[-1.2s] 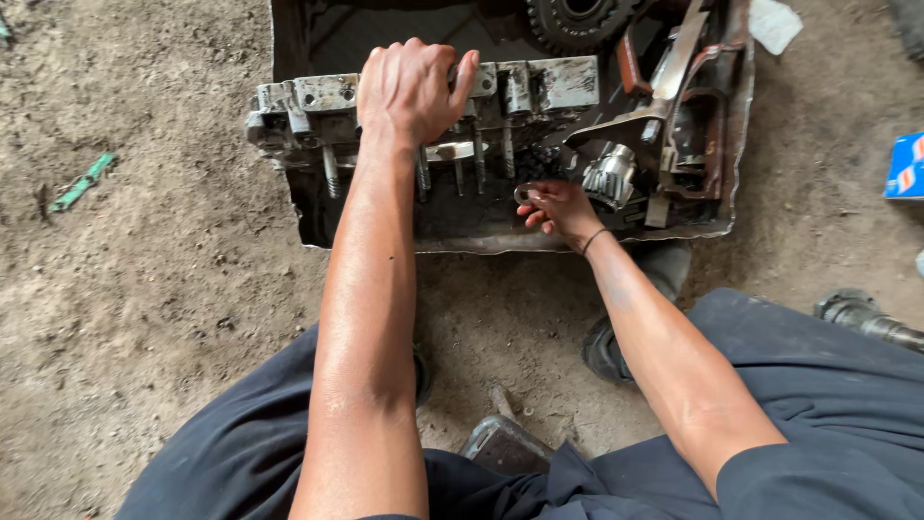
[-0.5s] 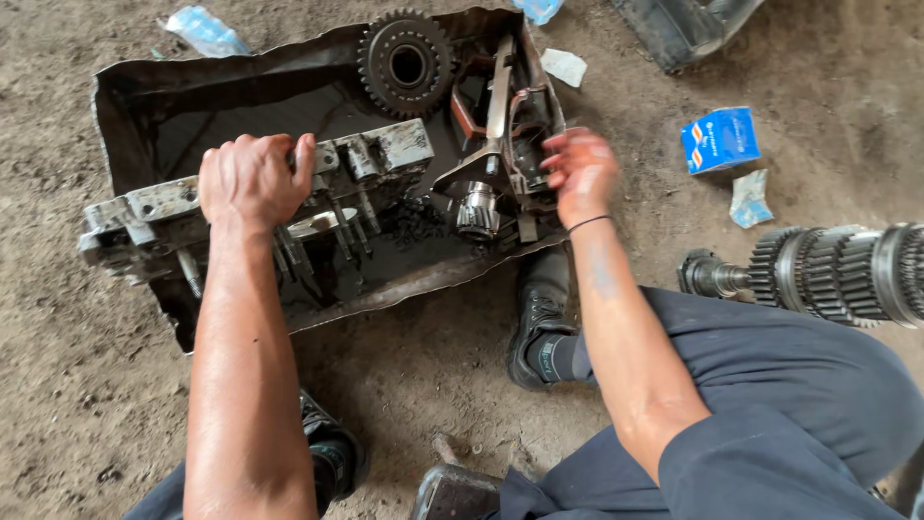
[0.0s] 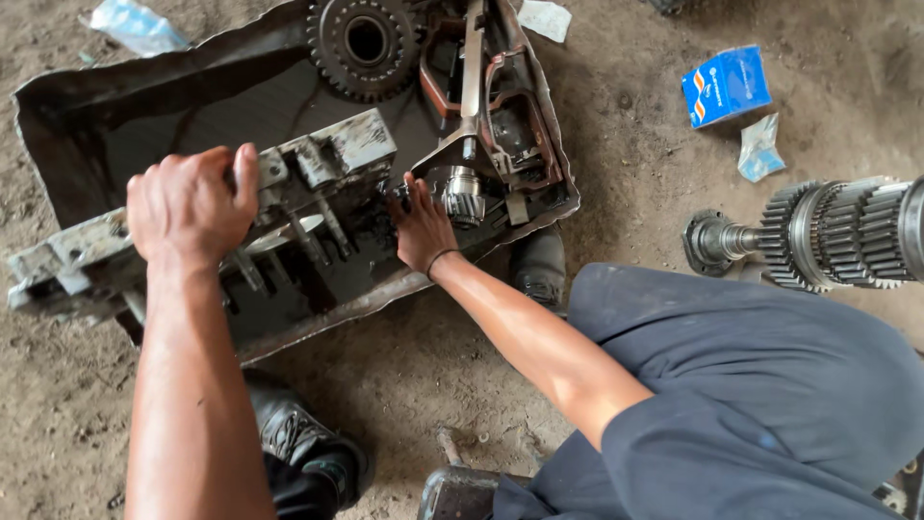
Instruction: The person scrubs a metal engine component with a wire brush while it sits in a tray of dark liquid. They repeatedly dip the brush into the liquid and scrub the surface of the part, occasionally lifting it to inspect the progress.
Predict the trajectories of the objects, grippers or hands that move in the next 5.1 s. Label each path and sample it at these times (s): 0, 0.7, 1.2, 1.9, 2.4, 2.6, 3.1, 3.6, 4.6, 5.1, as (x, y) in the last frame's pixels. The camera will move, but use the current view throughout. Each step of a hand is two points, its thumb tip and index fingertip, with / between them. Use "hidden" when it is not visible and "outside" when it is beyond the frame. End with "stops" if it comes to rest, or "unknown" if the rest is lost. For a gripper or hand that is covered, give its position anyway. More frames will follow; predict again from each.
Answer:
grey metal engine housing with studs: (209, 224) (243, 192) (213, 190) (210, 188) (222, 192) (222, 190) (233, 186) (228, 182) (212, 165) (212, 164)
dark wad-like scrubber: (383, 211) (361, 243) (208, 184) (291, 252) (352, 231) (347, 237) (361, 225) (380, 222) (236, 94) (251, 70)
left hand: (250, 150)/(230, 190) (261, 127)/(247, 170) (245, 114)/(234, 152) (245, 111)/(233, 162) (249, 118)/(237, 167) (247, 118)/(238, 163) (253, 116)/(239, 159) (251, 112)/(239, 162) (243, 72)/(232, 136) (248, 73)/(235, 140)
right hand: (405, 224)/(390, 188) (393, 236)/(375, 224) (319, 165)/(295, 128) (372, 213)/(365, 197) (388, 210)/(382, 192) (400, 215)/(391, 198) (380, 230)/(375, 218) (389, 188)/(387, 192) outside (303, 28)/(343, 50)

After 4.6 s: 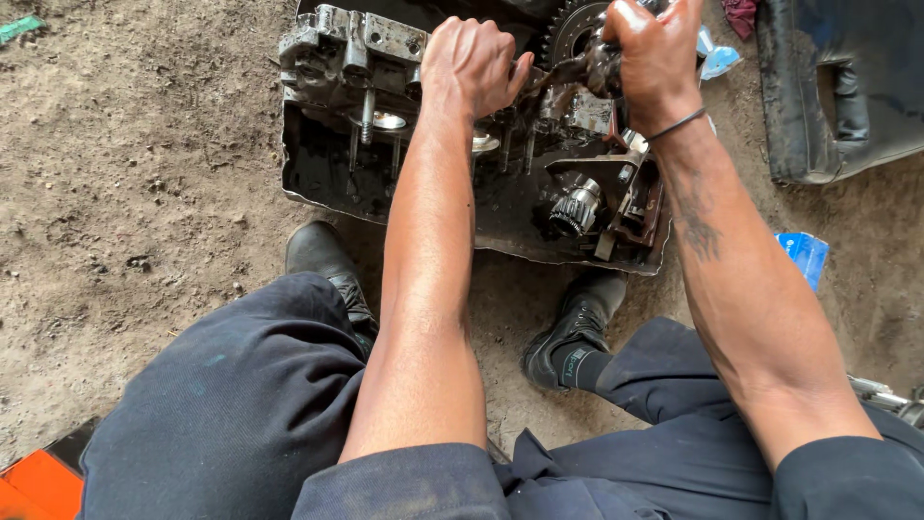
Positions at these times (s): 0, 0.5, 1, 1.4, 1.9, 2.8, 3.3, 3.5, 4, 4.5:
grey metal engine housing with studs: (448, 90) (449, 89) (455, 91) (454, 100) (464, 124) (464, 123) (473, 118) (463, 121) stops
dark wad-like scrubber: (606, 61) (635, 56) (576, 147) (550, 160) (550, 183) (542, 182) (543, 165) (538, 182) (532, 166) (544, 175)
left hand: (527, 51)/(479, 82) (529, 54)/(480, 86) (528, 57)/(484, 85) (527, 66)/(487, 86) (546, 96)/(506, 107) (552, 97)/(511, 106) (551, 99)/(512, 106) (544, 106)/(505, 112) (546, 102)/(508, 108) (541, 99)/(499, 109)
right hand: (611, 14)/(626, 26) (617, 55)/(631, 85) (568, 151)/(584, 134) (536, 166)/(561, 131) (552, 197)/(557, 157) (532, 192)/(554, 156) (544, 184)/(554, 179) (540, 193)/(550, 171) (533, 171)/(540, 173) (548, 176)/(553, 154)

